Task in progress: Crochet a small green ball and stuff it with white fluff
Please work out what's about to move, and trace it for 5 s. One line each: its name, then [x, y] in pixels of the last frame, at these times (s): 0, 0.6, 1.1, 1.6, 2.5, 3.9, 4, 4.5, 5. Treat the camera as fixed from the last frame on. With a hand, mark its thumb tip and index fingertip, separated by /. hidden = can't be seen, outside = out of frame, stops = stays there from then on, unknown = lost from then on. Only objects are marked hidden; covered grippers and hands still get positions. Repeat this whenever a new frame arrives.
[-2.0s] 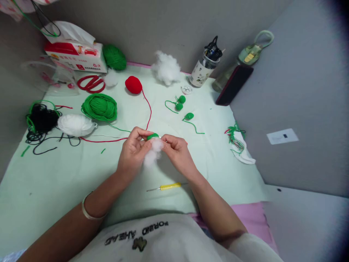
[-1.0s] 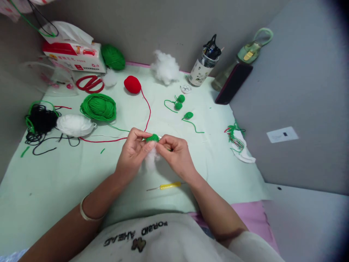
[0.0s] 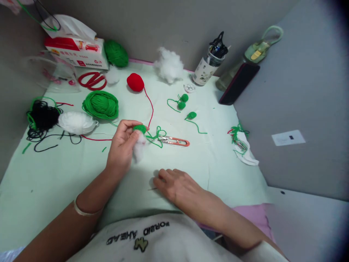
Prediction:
small green crochet ball: [140, 129] [147, 135] [147, 133] [149, 134] [153, 140] [151, 136] [152, 136] [154, 140] [139, 124]
small tuft of white stuffing: [140, 146] [148, 151] [147, 149] [147, 148] [149, 150] [144, 144] [145, 144] [147, 144] [137, 140]
yellow crochet hook: [171, 177] [170, 163] [172, 161] [170, 158] hidden [174, 162] [175, 160] [156, 148] [162, 160]
left hand: [143, 128]/[139, 126] [151, 137]/[149, 132] [152, 135]/[149, 131] [155, 135]/[151, 131] [154, 141]/[157, 138] [153, 142]/[156, 134] [153, 142]/[157, 134] [154, 142]/[160, 141] [140, 124]/[142, 119]
right hand: [166, 188]/[160, 191] [154, 143]/[153, 153] [153, 141]/[154, 150] [154, 141]/[150, 152] [155, 153]/[155, 159] [157, 143]/[156, 156] [157, 143]/[159, 154] [154, 154]/[158, 162] [145, 178]/[143, 188]

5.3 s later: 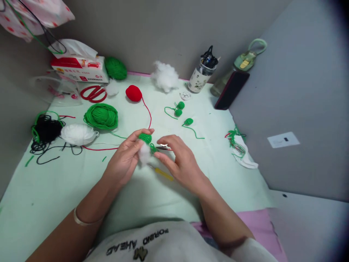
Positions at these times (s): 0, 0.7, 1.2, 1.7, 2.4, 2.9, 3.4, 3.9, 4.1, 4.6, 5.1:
small green crochet ball: [145, 138] [150, 140] [157, 143] [154, 147] [152, 147] [157, 144] [152, 148] [153, 147] [149, 148] [152, 146] [149, 143]
small tuft of white stuffing: [145, 154] [152, 156] [160, 164] [153, 164] [151, 160] [158, 153] [154, 162] [157, 158] [150, 154] [157, 154] [151, 151]
left hand: [146, 138]/[148, 133] [152, 141]/[151, 136] [159, 148]/[156, 142] [155, 148]/[149, 147] [157, 147]/[145, 146] [152, 139]/[151, 147] [158, 149]/[146, 147] [160, 152]/[148, 148] [157, 148]/[145, 147] [158, 151]/[149, 147] [156, 147]/[144, 143]
right hand: [154, 155]/[154, 146] [159, 144]/[164, 142] [158, 149]/[165, 158] [155, 156]/[163, 163] [157, 158]/[157, 164] [164, 152]/[163, 160] [155, 154]/[160, 163] [159, 152]/[160, 161] [154, 157]/[157, 166] [161, 150]/[167, 160] [152, 149]/[159, 160]

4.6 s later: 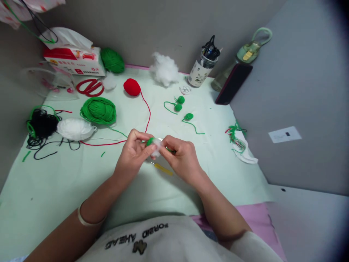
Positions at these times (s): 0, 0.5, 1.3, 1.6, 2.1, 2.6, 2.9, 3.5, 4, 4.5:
small tuft of white stuffing: [156, 148] [150, 145] [147, 152] [152, 149] [142, 148] [148, 149] [148, 148] [154, 150] [150, 146] [150, 147]
left hand: [157, 145]/[148, 141] [155, 142]/[142, 138] [150, 140]/[142, 138] [153, 142]/[148, 139] [151, 142]/[144, 139] [150, 139]/[144, 140] [149, 138]/[144, 139] [156, 145]/[149, 142] [154, 141]/[145, 143] [153, 140]/[153, 137]
right hand: [160, 145]/[166, 155] [151, 144]/[158, 154] [151, 151]/[153, 160] [156, 146]/[162, 152] [149, 155]/[152, 160] [160, 144]/[165, 145] [153, 146]/[155, 154] [157, 144]/[162, 155] [154, 148]/[158, 155] [153, 147]/[157, 153]

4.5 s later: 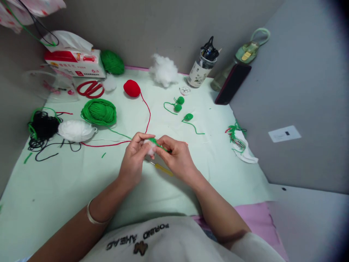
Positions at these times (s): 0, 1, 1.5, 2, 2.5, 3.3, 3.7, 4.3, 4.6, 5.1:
small green crochet ball: [153, 141] [151, 141] [148, 142] [143, 136] [149, 140] [153, 142] [149, 143] [151, 141] [152, 140] [149, 141]
small tuft of white stuffing: [151, 148] [153, 150] [148, 152] [141, 143] [148, 148] [152, 152] [149, 155] [145, 149] [150, 149] [146, 150]
left hand: [153, 141]/[153, 138] [154, 144]/[150, 139] [153, 144]/[149, 139] [144, 137]/[141, 137] [150, 141]/[147, 140] [155, 142]/[153, 140] [154, 144]/[149, 141] [156, 146]/[154, 139] [157, 149]/[156, 136] [153, 142]/[148, 136]
right hand: [154, 148]/[157, 154] [154, 146]/[160, 154] [153, 154]/[157, 161] [156, 147]/[154, 150] [161, 140]/[164, 137] [153, 147]/[161, 155] [153, 152]/[153, 160] [151, 143]/[165, 156] [153, 143]/[161, 157] [152, 151]/[156, 159]

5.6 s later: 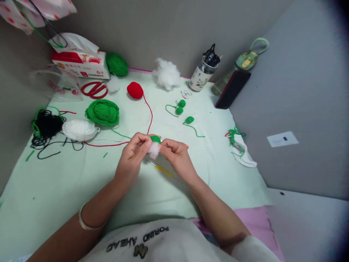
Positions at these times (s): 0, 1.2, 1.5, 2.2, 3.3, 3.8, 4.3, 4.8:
small green crochet ball: [155, 139] [156, 139] [152, 139] [156, 138] [139, 135] [143, 137] [145, 138] [148, 139]
small tuft of white stuffing: [154, 150] [155, 149] [153, 150] [155, 147] [139, 145] [140, 144] [142, 144] [148, 146]
yellow crochet hook: [165, 172] [165, 172] [165, 172] [165, 172] [158, 172] [169, 165] [170, 159] [164, 168]
left hand: [152, 140]/[150, 146] [158, 141]/[157, 135] [157, 141]/[151, 135] [158, 143]/[157, 135] [143, 136]/[137, 133] [146, 140]/[143, 137] [148, 140]/[145, 135] [151, 140]/[148, 139]
right hand: [155, 144]/[162, 156] [155, 143]/[164, 152] [153, 144]/[163, 157] [156, 140]/[164, 153] [163, 173]/[156, 172] [155, 151]/[146, 155] [157, 147]/[152, 152] [151, 149]/[150, 154]

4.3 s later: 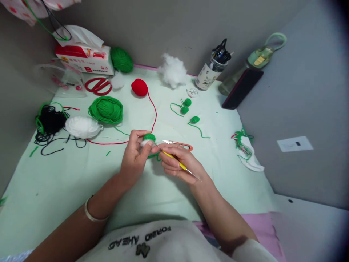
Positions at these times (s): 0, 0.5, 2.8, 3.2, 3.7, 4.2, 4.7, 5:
small tuft of white stuffing: [146, 144] [152, 147] hidden [153, 148] [149, 146] [147, 146] [150, 148] [153, 152]
yellow crochet hook: [176, 162] [168, 171] [172, 154] [179, 147] [164, 145] [168, 145] [181, 141] [171, 148]
right hand: [161, 149]/[156, 153] [156, 151]/[154, 155] [165, 161]/[154, 164] [164, 142]/[164, 134] [156, 144]/[155, 140] [166, 139]/[162, 151] [170, 132]/[168, 138] [153, 146]/[160, 155]

